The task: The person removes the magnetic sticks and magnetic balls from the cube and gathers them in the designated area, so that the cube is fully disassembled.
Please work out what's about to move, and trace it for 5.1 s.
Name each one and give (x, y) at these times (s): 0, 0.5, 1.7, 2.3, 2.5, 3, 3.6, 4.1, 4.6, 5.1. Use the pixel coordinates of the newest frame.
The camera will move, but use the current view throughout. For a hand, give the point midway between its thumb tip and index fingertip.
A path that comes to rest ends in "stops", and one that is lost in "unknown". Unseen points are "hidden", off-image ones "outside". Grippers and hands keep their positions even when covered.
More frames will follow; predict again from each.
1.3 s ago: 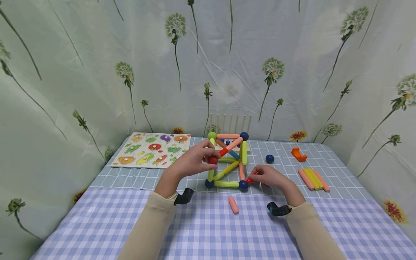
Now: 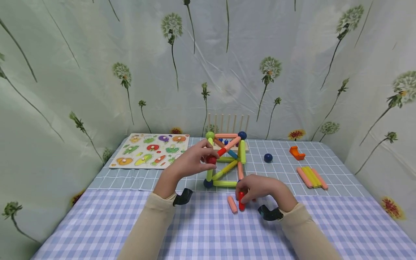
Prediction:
short red magnetic stick: (241, 201) (238, 203) (232, 203) (234, 202) stops
long lime-green magnetic stick: (242, 152) (242, 152) (242, 152) (242, 152) (242, 152) (242, 152) (246, 151) (251, 150) (247, 157) (250, 158)
right hand: (238, 203) (231, 204) (224, 211) (226, 209) (226, 208) (241, 161) (244, 152) (250, 150) (249, 158) (249, 156)

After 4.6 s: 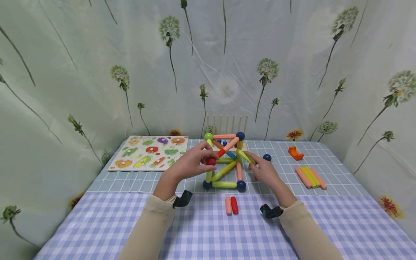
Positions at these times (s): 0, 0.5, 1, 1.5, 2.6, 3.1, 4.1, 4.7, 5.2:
long lime-green magnetic stick: (245, 157) (248, 158) (247, 186) (271, 176) (298, 175) (299, 178) stops
right hand: (247, 158) (248, 157) (243, 180) (266, 173) (293, 168) (294, 170) (244, 152) (219, 155) (220, 156)

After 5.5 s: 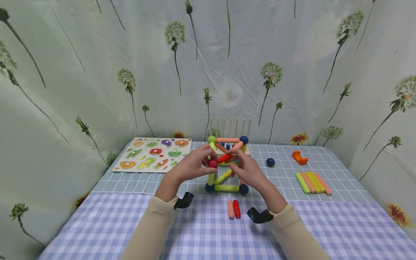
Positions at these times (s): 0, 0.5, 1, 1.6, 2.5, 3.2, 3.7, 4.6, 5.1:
short red magnetic stick: (224, 158) (225, 163) (224, 171) (222, 173) (242, 195) (242, 209) stops
long pink magnetic stick: (237, 147) (237, 147) (237, 147) (237, 147) (237, 147) (237, 147) (237, 147) (236, 147) (246, 147)
right hand: (225, 159) (226, 163) (225, 176) (221, 179) (240, 193) (237, 203) (233, 202) (229, 156) (242, 150)

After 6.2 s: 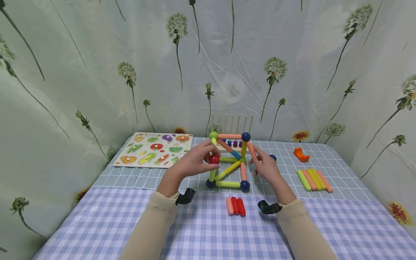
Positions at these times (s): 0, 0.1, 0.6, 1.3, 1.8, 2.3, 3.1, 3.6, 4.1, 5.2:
long pink magnetic stick: (252, 152) (252, 152) (253, 156) (283, 149) (293, 165) (300, 176) (300, 180) stops
right hand: (251, 151) (251, 152) (252, 157) (282, 146) (289, 156) (296, 167) (288, 167) (244, 171) (237, 185) (242, 182)

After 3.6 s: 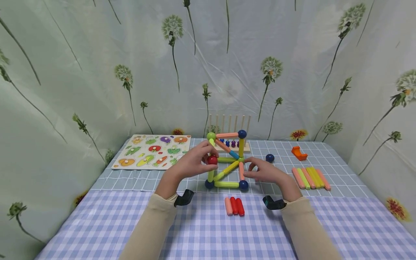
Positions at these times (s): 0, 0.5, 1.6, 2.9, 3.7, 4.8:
red magnetic ball: (212, 160) (211, 160) (218, 162) (224, 163) (236, 162) (247, 154)
left hand: (215, 164) (214, 164) (220, 165) (207, 160) (202, 170) (202, 165)
right hand: (242, 170) (235, 185) (240, 182) (238, 182) (237, 178) (244, 168)

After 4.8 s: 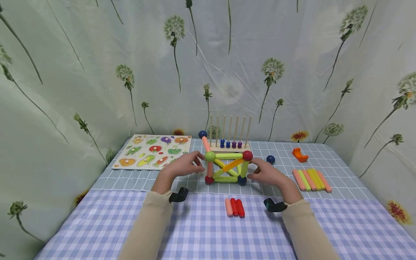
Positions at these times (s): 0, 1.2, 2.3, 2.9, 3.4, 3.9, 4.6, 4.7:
left hand: (203, 165) (212, 154) (215, 158) stops
right hand: (245, 169) (244, 157) (240, 158) (240, 158) (243, 158) stops

